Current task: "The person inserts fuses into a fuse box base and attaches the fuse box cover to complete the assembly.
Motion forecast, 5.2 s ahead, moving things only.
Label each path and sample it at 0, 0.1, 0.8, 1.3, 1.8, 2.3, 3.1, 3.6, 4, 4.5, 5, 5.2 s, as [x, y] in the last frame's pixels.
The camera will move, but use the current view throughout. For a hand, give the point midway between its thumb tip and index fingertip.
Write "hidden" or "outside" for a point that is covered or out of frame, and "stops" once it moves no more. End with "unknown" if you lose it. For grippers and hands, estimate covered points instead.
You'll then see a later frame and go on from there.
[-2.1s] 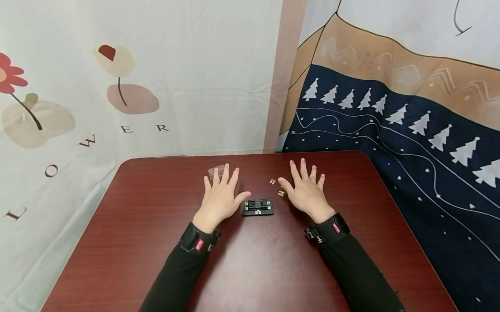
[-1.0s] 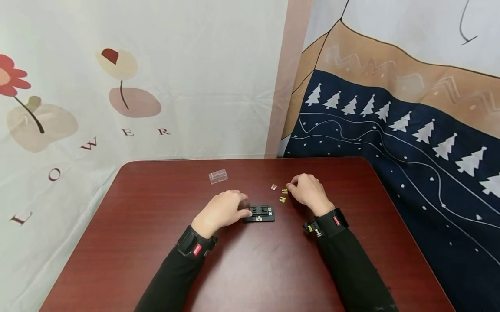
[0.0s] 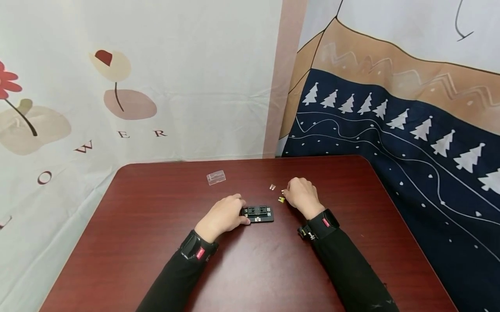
yellow blade fuse: [283, 192] [283, 192] [283, 190] [274, 185] [267, 192] [263, 199] stops
right hand: [288, 194] [288, 194] [287, 192] [277, 187] [270, 194] [264, 201] [263, 204] stops

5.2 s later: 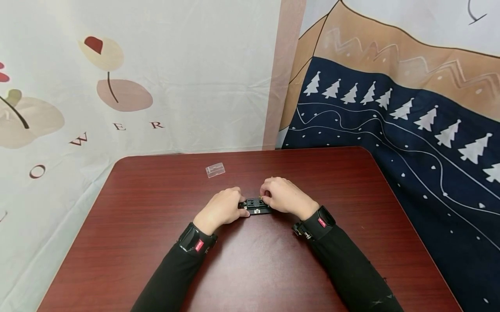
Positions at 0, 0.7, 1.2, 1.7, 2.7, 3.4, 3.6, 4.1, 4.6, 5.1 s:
right hand: [263, 199] [264, 200] [263, 200] [264, 200] [264, 201] [265, 197] [270, 190] [282, 184] [285, 188] [285, 194]

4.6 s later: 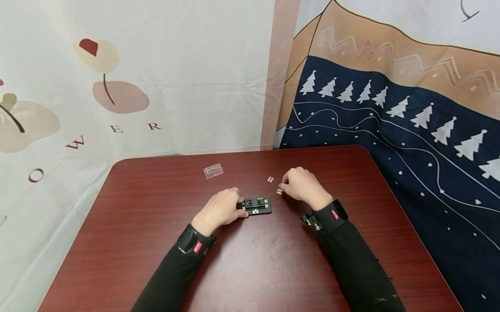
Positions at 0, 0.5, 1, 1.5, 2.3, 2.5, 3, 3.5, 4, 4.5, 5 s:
yellow blade fuse: [280, 192] [279, 192] [278, 192] [278, 192] [277, 191] [277, 191] [277, 190] [272, 187] [269, 189] [265, 195] [262, 199]
right hand: [282, 187] [282, 194] [282, 191] [281, 191] [280, 192] [280, 192] [279, 190] [276, 188] [273, 191] [270, 197] [266, 201]

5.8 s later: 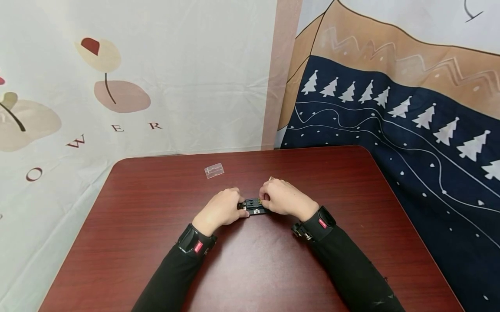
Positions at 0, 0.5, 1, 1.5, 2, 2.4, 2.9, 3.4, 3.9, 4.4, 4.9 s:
right hand: [266, 204] [267, 205] [266, 204] [266, 204] [266, 204] [267, 205] [266, 205] [268, 203] [268, 196] [272, 190] [275, 186]

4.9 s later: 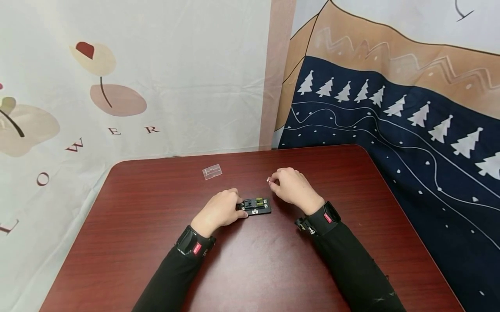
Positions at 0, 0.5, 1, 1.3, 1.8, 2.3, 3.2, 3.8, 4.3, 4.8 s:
right hand: [271, 184] [279, 179] [286, 174] [284, 175] [275, 177] [272, 178] [271, 180] [271, 182] [276, 173] [271, 177]

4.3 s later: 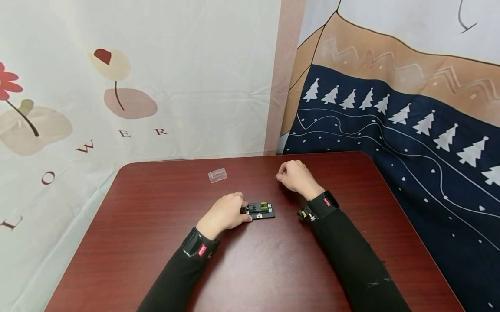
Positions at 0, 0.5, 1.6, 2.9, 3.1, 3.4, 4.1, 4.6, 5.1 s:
red blade fuse: [277, 179] [272, 180] [253, 199] [252, 203] stops
right hand: [280, 177] [275, 180] [255, 201] [253, 204] stops

